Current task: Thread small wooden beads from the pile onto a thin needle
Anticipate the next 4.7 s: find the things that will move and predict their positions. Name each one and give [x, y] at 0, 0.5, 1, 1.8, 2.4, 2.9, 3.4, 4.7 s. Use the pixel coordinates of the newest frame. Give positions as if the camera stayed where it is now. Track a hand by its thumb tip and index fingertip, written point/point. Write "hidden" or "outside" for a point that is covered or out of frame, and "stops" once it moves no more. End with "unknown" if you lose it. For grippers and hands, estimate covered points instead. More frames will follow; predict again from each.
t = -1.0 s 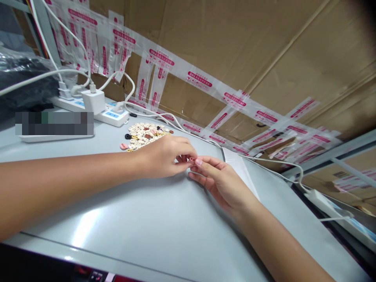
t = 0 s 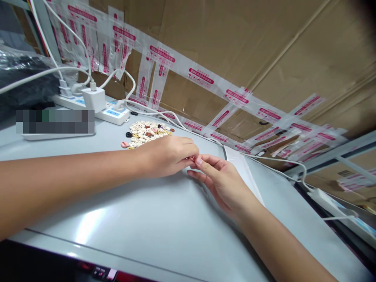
left hand: [194, 160]/[195, 164] [184, 164]/[181, 166] [183, 165]/[181, 167] [184, 165]/[180, 166] [181, 164]/[182, 166] [200, 169]/[196, 144] [190, 154]/[164, 149] [165, 143]/[167, 136]
right hand: [194, 157]/[191, 161] [189, 161]/[187, 166] [188, 161]/[188, 165] [187, 161]/[188, 166] [190, 161]/[190, 164] [211, 153]/[213, 157] [247, 203]/[247, 205] [246, 162]/[250, 157]

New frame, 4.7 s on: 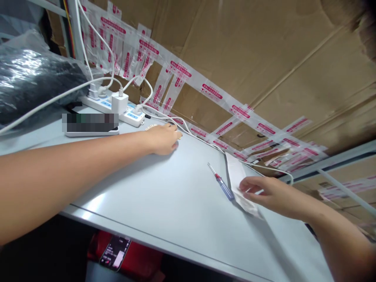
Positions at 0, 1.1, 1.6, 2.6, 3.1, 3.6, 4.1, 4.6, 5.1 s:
needle tool with blue and red handle: [222, 183] [212, 160] [208, 156] [208, 155] [204, 157] stops
left hand: [178, 146]/[179, 140] [184, 135]/[185, 136] [189, 145]/[190, 146] [201, 154]/[204, 151] [204, 151]/[205, 149] stops
right hand: [247, 168]/[250, 164] [212, 161]/[208, 159] [207, 161]/[209, 173] [209, 162]/[207, 170] [207, 162]/[199, 167] [206, 162]/[198, 169] [204, 162]/[196, 165] stops

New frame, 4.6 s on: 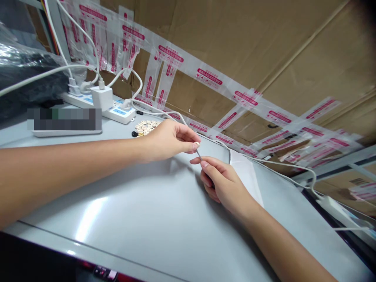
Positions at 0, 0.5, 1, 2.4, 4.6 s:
small cream wooden button bead: [196, 145] [199, 145] [199, 146] [200, 151] [199, 153]
left hand: [199, 149]/[200, 145] [198, 149]/[201, 144] [199, 149]/[202, 145] [198, 151]/[200, 157] [198, 155]/[200, 158]
right hand: [199, 161]/[191, 165] [200, 160]/[191, 163] [200, 161]/[192, 164] [198, 164]/[192, 155] unknown

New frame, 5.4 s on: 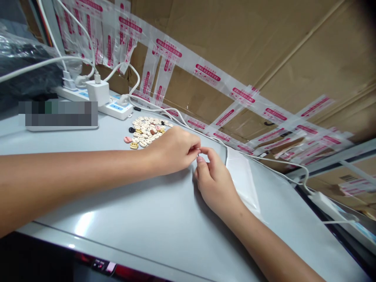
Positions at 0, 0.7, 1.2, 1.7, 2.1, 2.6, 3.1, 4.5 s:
right hand: [197, 158]/[192, 154] [197, 159]/[192, 155] [197, 159]/[192, 155] [197, 158]/[190, 156] [197, 159]/[192, 159] [194, 160]/[191, 162] [197, 160]/[194, 164] [197, 162]/[190, 159]

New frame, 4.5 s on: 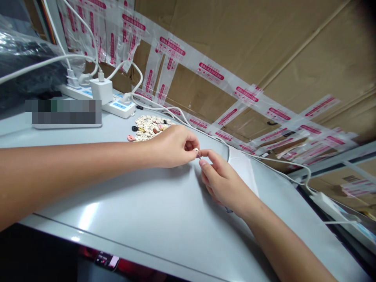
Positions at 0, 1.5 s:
needle tool with blue and red handle: [200, 159] [209, 151]
right hand: [200, 160]/[192, 158] [200, 152]/[202, 160]

